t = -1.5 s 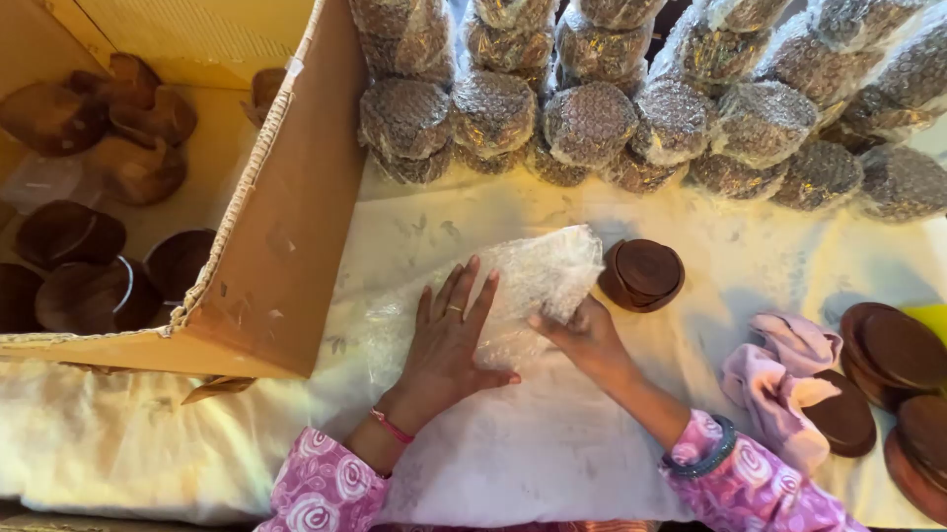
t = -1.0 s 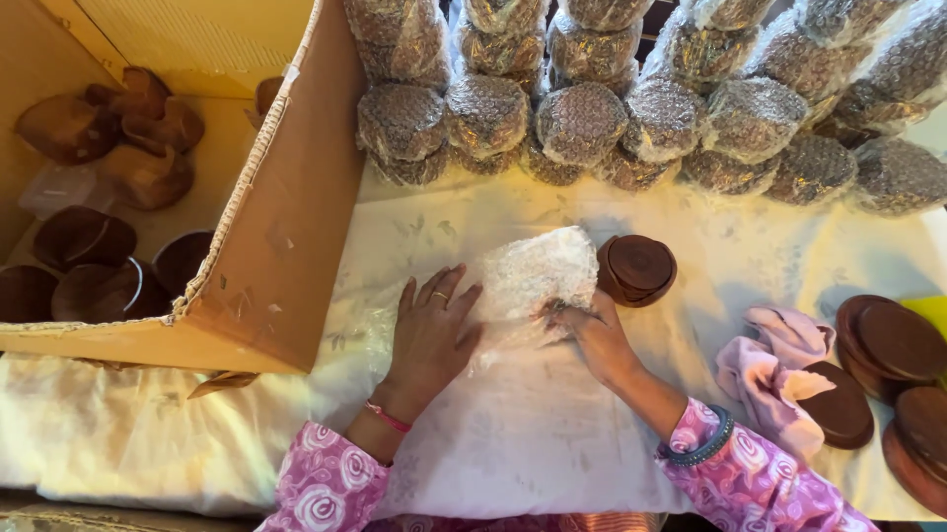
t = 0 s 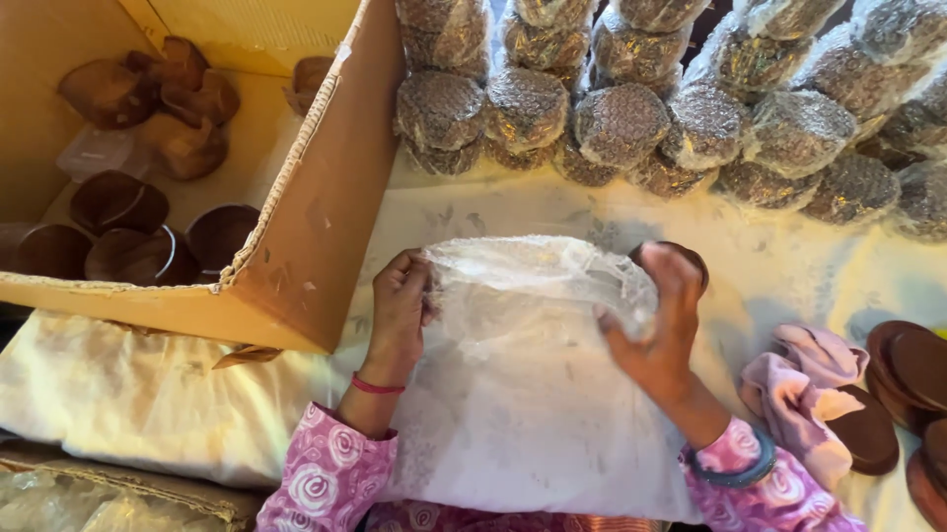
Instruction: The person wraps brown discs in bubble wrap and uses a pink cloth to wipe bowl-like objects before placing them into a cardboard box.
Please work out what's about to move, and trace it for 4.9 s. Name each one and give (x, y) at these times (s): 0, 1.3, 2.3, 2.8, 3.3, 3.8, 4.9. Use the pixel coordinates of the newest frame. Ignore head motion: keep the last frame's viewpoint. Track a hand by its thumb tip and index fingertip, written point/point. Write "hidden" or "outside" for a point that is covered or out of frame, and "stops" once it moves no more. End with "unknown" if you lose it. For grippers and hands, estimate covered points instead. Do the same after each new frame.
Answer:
clear bubble wrap sheet: (530, 284) (539, 267) (659, 259) (642, 273) (668, 282) (660, 281) (648, 272)
left hand: (423, 256)/(427, 270) (471, 290)/(431, 211) (583, 276)/(576, 198) (559, 268)/(566, 229) (597, 327)/(603, 247) (572, 289)/(569, 237) (601, 300)/(606, 259)
right hand: (605, 304)/(647, 253) (637, 280)/(624, 269) (755, 231)/(730, 225) (735, 260)/(746, 255) (745, 241)/(749, 219) (776, 238)/(794, 220) (724, 271)/(736, 254)

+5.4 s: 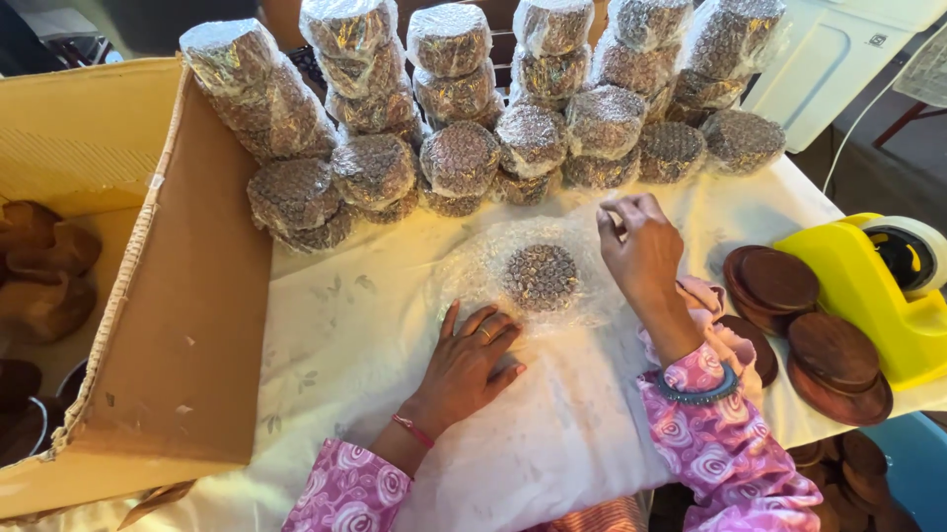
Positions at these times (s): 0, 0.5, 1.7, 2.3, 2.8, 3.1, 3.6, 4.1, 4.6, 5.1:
clear bubble wrap sheet: (524, 272) (516, 273) (542, 272) (515, 287) (511, 268) (513, 280) (510, 287) (510, 306) (514, 303) (515, 298)
stack of brown wooden discs: (540, 276) (540, 276) (550, 268) (526, 284) (513, 286) (513, 286) (513, 286) (513, 286) (507, 299) (506, 295)
left hand: (521, 369)/(516, 332) (513, 359)/(511, 332) (539, 318)/(510, 237) (476, 254)/(492, 249) (460, 275)/(441, 241) (429, 282)/(419, 276) (465, 262)/(430, 199) (486, 286)/(499, 235) (486, 310)/(497, 301) (501, 308)/(512, 301)
right hand: (601, 214)/(602, 208) (545, 247)/(533, 240) (564, 317)/(555, 238) (552, 254)/(538, 262) (565, 276)/(568, 228) (604, 264)/(594, 250) (561, 267)/(565, 218) (563, 301)/(545, 295) (542, 309)/(527, 276) (543, 307)/(529, 278)

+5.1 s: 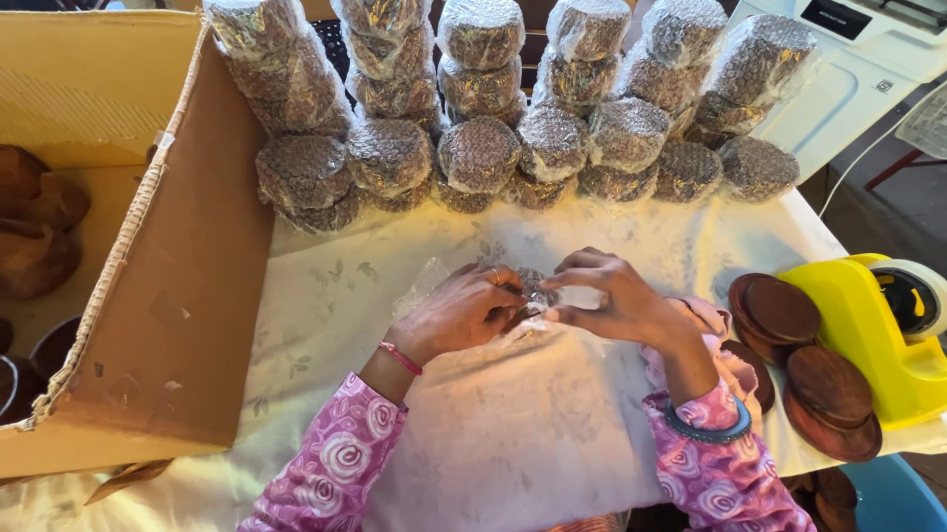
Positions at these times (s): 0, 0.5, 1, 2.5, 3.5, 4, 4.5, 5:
clear bubble wrap sheet: (525, 306) (533, 306) (533, 306) (524, 307) (503, 309) stops
left hand: (509, 315)/(520, 309) (531, 336)/(519, 303) (521, 303)/(517, 295) (509, 290)/(519, 273) (472, 332)/(481, 279) (418, 277)/(418, 274) (471, 350)/(493, 279) (434, 307)/(449, 288)
right hand: (553, 318)/(542, 288) (569, 276)/(574, 270) (582, 262)/(591, 236) (548, 295)/(531, 279) (515, 307)/(515, 269) (513, 305)/(503, 268) (513, 307)/(502, 278) (510, 308)/(504, 277)

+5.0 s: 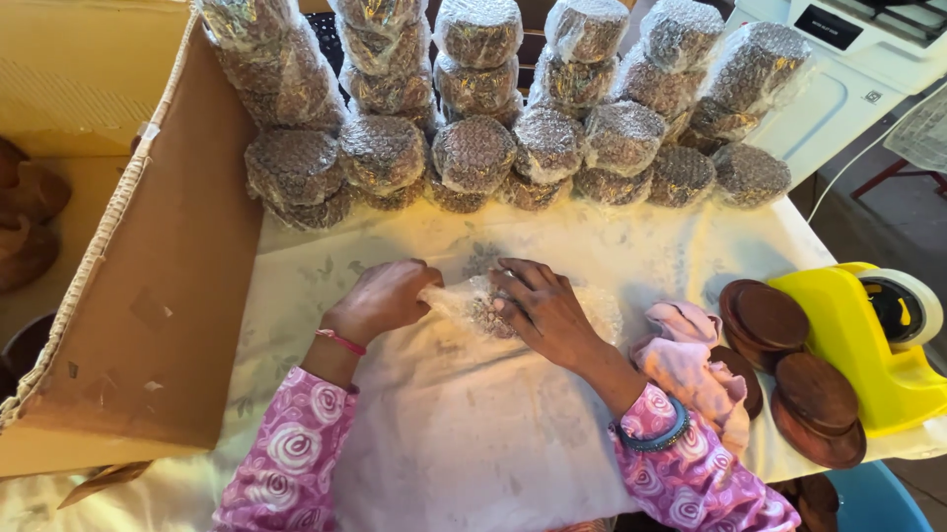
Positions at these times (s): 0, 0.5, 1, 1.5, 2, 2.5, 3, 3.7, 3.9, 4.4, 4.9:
clear bubble wrap sheet: (488, 306) (503, 290) (515, 283) (526, 290) (505, 295) (513, 301) (513, 307) (533, 306) (533, 308) (550, 312) (532, 310)
stack of brown wooden discs: (500, 307) (502, 307) (511, 305) (522, 305) (506, 308) (515, 309) (517, 314) (526, 318) (525, 318) (524, 319) (514, 315)
left hand: (423, 305)/(438, 286) (498, 286)/(499, 244) (510, 286)/(500, 225) (514, 296)/(514, 228) (472, 266)/(472, 237) (490, 275)/(491, 252) (478, 271)/(485, 254) (534, 317)/(515, 253) (533, 318)/(524, 256) (530, 321)/(534, 277) (520, 311)/(513, 273)
right hand: (501, 308)/(494, 276) (504, 315)/(498, 283) (512, 317)/(512, 253) (519, 295)/(524, 233) (518, 289)/(521, 252) (527, 285)/(534, 272) (534, 305)/(537, 286) (539, 286)/(542, 261) (544, 287)/(544, 276) (556, 271)/(558, 267) (542, 278)/(538, 291)

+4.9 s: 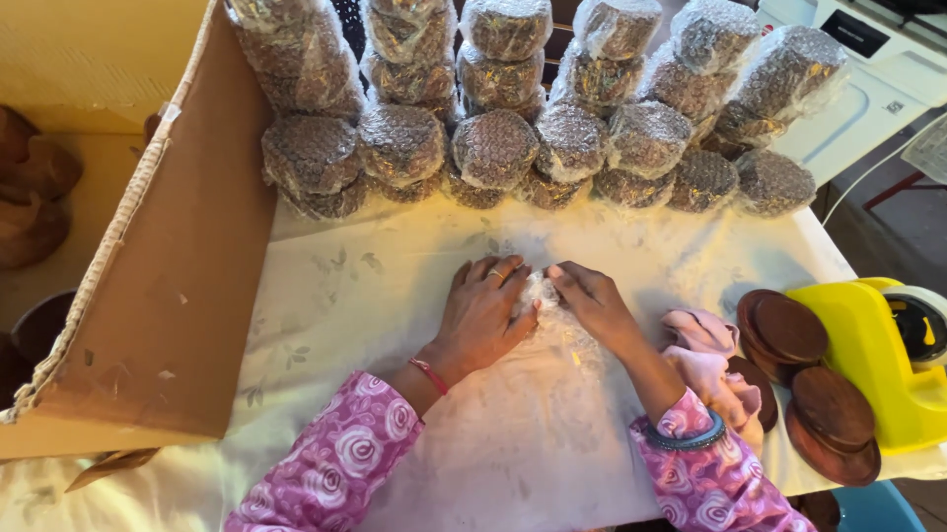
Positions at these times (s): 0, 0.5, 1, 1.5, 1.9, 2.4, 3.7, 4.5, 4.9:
clear bubble wrap sheet: (545, 306) (539, 310) (555, 322) (552, 326) (554, 321) (550, 326) (551, 311) (549, 317) (556, 310)
right hand: (556, 273)/(550, 286) (545, 296)/(537, 281) (551, 299)/(553, 279) (552, 322)/(568, 310) (567, 316)/(567, 289) (551, 322)/(564, 315) (551, 338)/(558, 292) (561, 342)/(556, 290) (576, 320)/(582, 289)

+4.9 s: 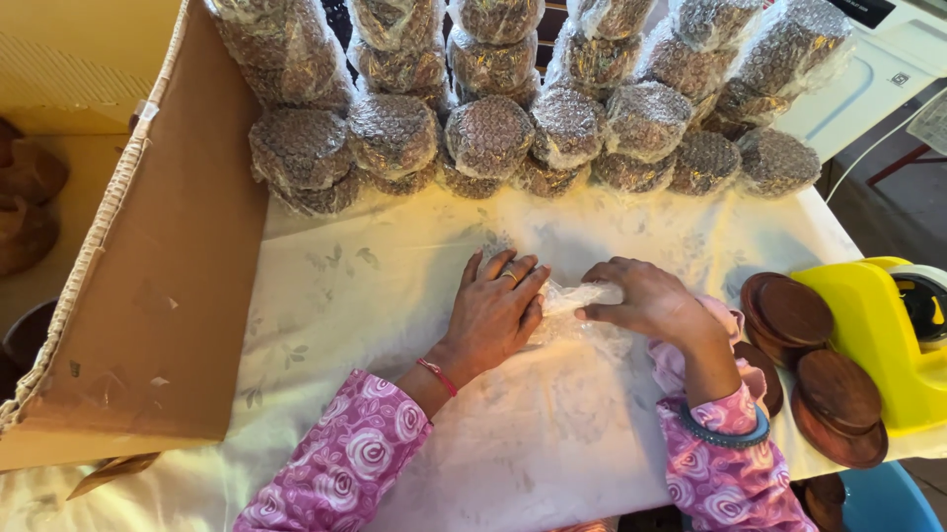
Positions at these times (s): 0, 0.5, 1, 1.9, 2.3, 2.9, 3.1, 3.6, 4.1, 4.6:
right hand: (582, 316)/(588, 284) (642, 275)/(627, 248) (583, 306)/(580, 300) (583, 315)/(575, 302) (561, 317)/(575, 285) (560, 325)/(576, 312) (560, 323)/(574, 312) (561, 325)/(574, 303) (561, 328)/(570, 303) (566, 317)/(555, 275)

